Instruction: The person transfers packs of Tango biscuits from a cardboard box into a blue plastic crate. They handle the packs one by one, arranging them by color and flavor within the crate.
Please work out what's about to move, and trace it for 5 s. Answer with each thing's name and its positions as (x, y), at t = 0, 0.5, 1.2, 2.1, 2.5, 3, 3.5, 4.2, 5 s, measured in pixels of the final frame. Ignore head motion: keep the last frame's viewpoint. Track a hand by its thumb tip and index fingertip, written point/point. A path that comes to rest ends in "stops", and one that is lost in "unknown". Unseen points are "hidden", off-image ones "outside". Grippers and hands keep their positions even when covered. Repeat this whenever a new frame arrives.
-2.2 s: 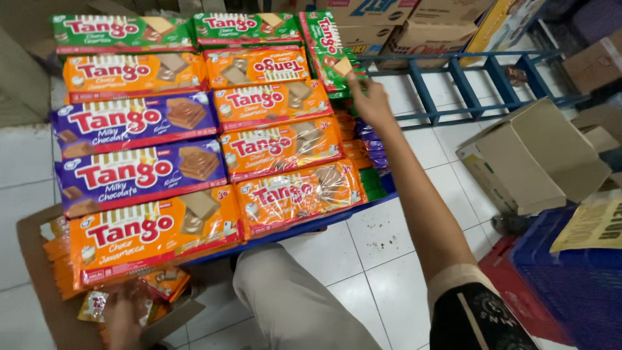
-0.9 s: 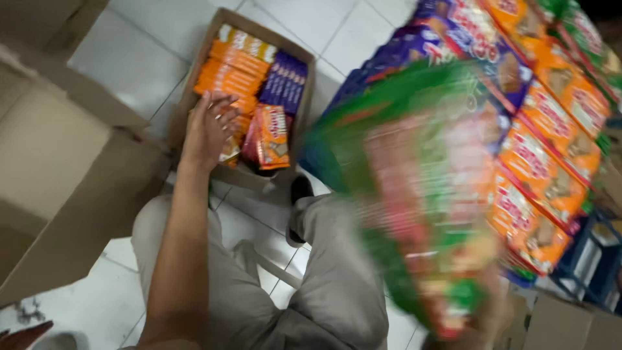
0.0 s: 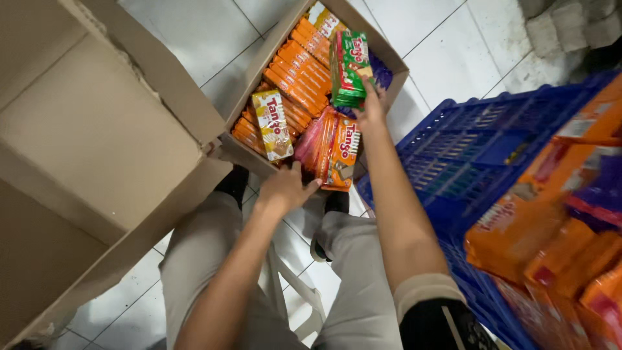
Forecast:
stack of yellow and white Tango packs: (273, 124) (273, 124) (271, 120) (276, 99) (278, 93) (282, 99) stops
stack of orange Tango packs: (340, 154) (340, 154) (340, 154) (340, 154) (340, 154) (347, 133) (328, 121) (276, 113) (259, 110)
left hand: (320, 187)/(296, 172) (314, 185)/(294, 172) (304, 191)/(284, 184) (314, 190)/(291, 180) (320, 190)/(295, 177) (308, 179)/(285, 166) (308, 148)/(278, 132) (279, 127)/(235, 112) (308, 157)/(287, 146)
right hand: (364, 73)/(374, 84) (365, 89)/(376, 90) (265, 132)/(280, 122) (287, 125)/(289, 106) (293, 107)/(290, 96) (325, 135)/(362, 128) (304, 150)/(347, 130) (286, 134)/(299, 103) (268, 132)/(273, 105)

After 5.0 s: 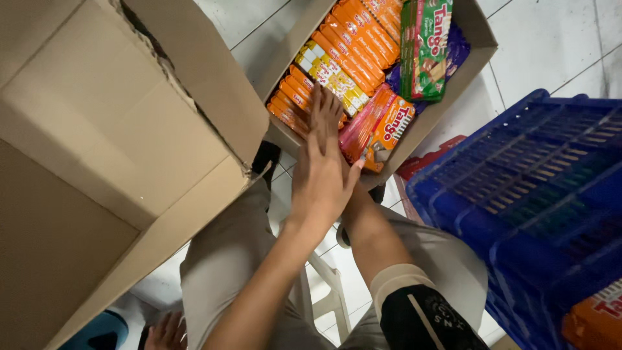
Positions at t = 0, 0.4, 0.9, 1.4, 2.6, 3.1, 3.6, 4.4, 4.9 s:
stack of green Tango packs: (426, 49) (426, 49) (426, 49) (426, 49) (423, 48) (371, 95) (359, 143) (352, 169) (353, 181)
stack of orange Tango packs: (388, 131) (388, 131) (386, 136) (296, 112) (298, 131) stops
left hand: (362, 168)/(335, 151) (358, 172)/(332, 155) (346, 169)/(318, 150) (339, 194)/(317, 188) (349, 195)/(322, 183) (339, 183)/(311, 167) (333, 181)/(306, 159) (335, 184)/(353, 155) (333, 185)/(354, 156)
right hand: (306, 113)/(316, 82) (313, 101)/(321, 79) (373, 133)/(395, 139) (300, 144)/(318, 110) (411, 74)/(438, 74) (360, 120)/(389, 102) (341, 166)/(372, 145) (331, 186)/(359, 162) (350, 205)/(362, 176)

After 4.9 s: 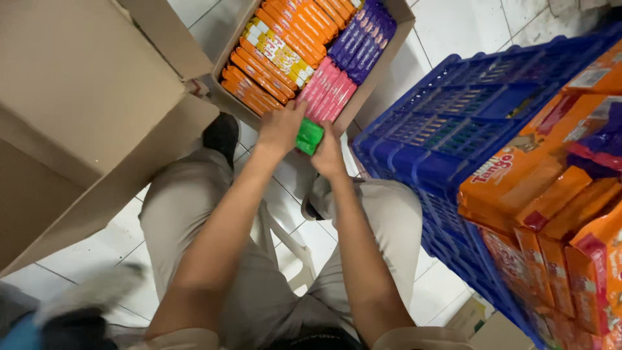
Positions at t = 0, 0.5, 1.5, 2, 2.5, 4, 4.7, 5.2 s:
stack of green Tango packs: (309, 136) (310, 47) (256, 79) (256, 79) (256, 79) (256, 79) (268, 93) (270, 93)
stack of orange Tango packs: hidden hidden hidden outside outside (313, 166) (271, 58) (268, 61)
left hand: (290, 138)/(306, 108) (310, 150)/(292, 128) (301, 169)/(282, 163) (317, 177)/(314, 156) (322, 198)/(316, 181) (308, 159)/(327, 111) (281, 133)/(264, 116) (274, 122)/(269, 93)
right hand: (307, 156)/(316, 128) (306, 76)/(332, 46) (273, 115)/(287, 75) outside outside (327, 200)/(330, 161) (282, 93)/(288, 56) (278, 93)/(282, 59)

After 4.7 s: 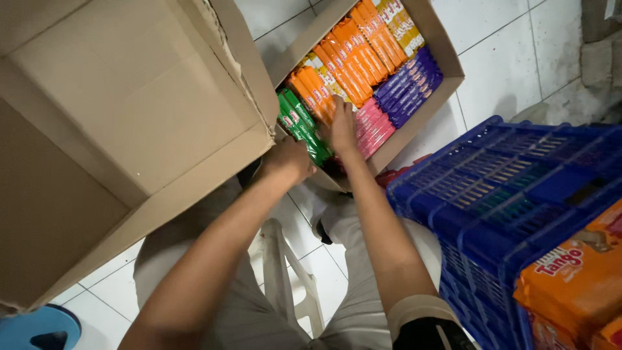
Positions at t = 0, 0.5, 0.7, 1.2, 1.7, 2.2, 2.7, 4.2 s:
stack of green Tango packs: (303, 126) (304, 127) (300, 128) (287, 107) (292, 116) stops
stack of orange Tango packs: outside outside outside outside outside outside outside (357, 148)
left hand: (315, 173)/(299, 153) (309, 160)/(308, 131) (295, 157)/(301, 136) (323, 157)/(314, 131) (346, 213)/(340, 176) (361, 263)/(365, 238) (370, 261)/(381, 247) (367, 164)/(339, 136)
right hand: (320, 133)/(333, 99) (318, 134)/(328, 103) (317, 133)/(330, 103) (325, 136)/(342, 107) outside/(510, 349) outside outside (376, 199)/(372, 175)

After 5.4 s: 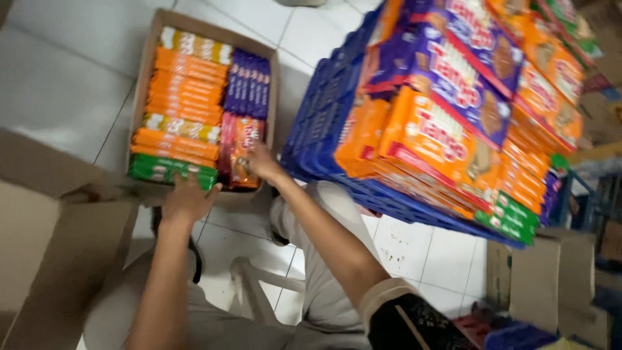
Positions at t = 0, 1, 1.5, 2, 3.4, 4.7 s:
stack of orange Tango packs: (549, 109) (537, 105) (549, 117) hidden (184, 91) (178, 102)
stack of orange Tango packs: (556, 63) (556, 63) (556, 63) (556, 63) hidden (551, 94)
left hand: (218, 193)/(191, 179) (247, 179)/(233, 170) (244, 176)/(231, 161) (295, 226)/(292, 198) (214, 111)/(208, 96) (272, 176)/(262, 150)
right hand: (243, 157)/(240, 146) (521, 153)/(575, 118) (547, 174)/(580, 130) unknown

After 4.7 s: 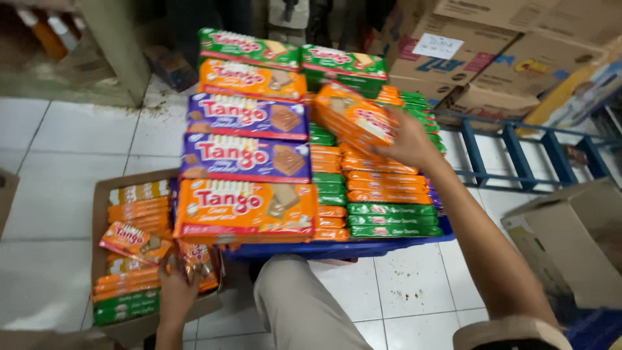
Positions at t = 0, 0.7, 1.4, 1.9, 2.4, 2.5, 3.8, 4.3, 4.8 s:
stack of orange Tango packs: (357, 119) (241, 272) (139, 269) (158, 218) (163, 215) stops
stack of green Tango packs: (344, 64) (344, 64) hidden hidden hidden hidden (352, 80) (376, 140) (109, 302)
left hand: (197, 276)/(181, 257) (153, 307)/(165, 301) (143, 270)/(125, 278) (146, 214)/(130, 217) (164, 216)/(145, 218) (171, 228)/(158, 228) (201, 295)/(195, 293) (183, 300)/(179, 299) (26, 325)/(83, 282)
right hand: (372, 155)/(388, 111) (265, 325)/(254, 308) (152, 338)/(153, 282) outside/(185, 328) outside/(169, 328) (161, 347)/(163, 326) (364, 117)/(384, 77) (355, 222)/(366, 174) outside/(119, 304)

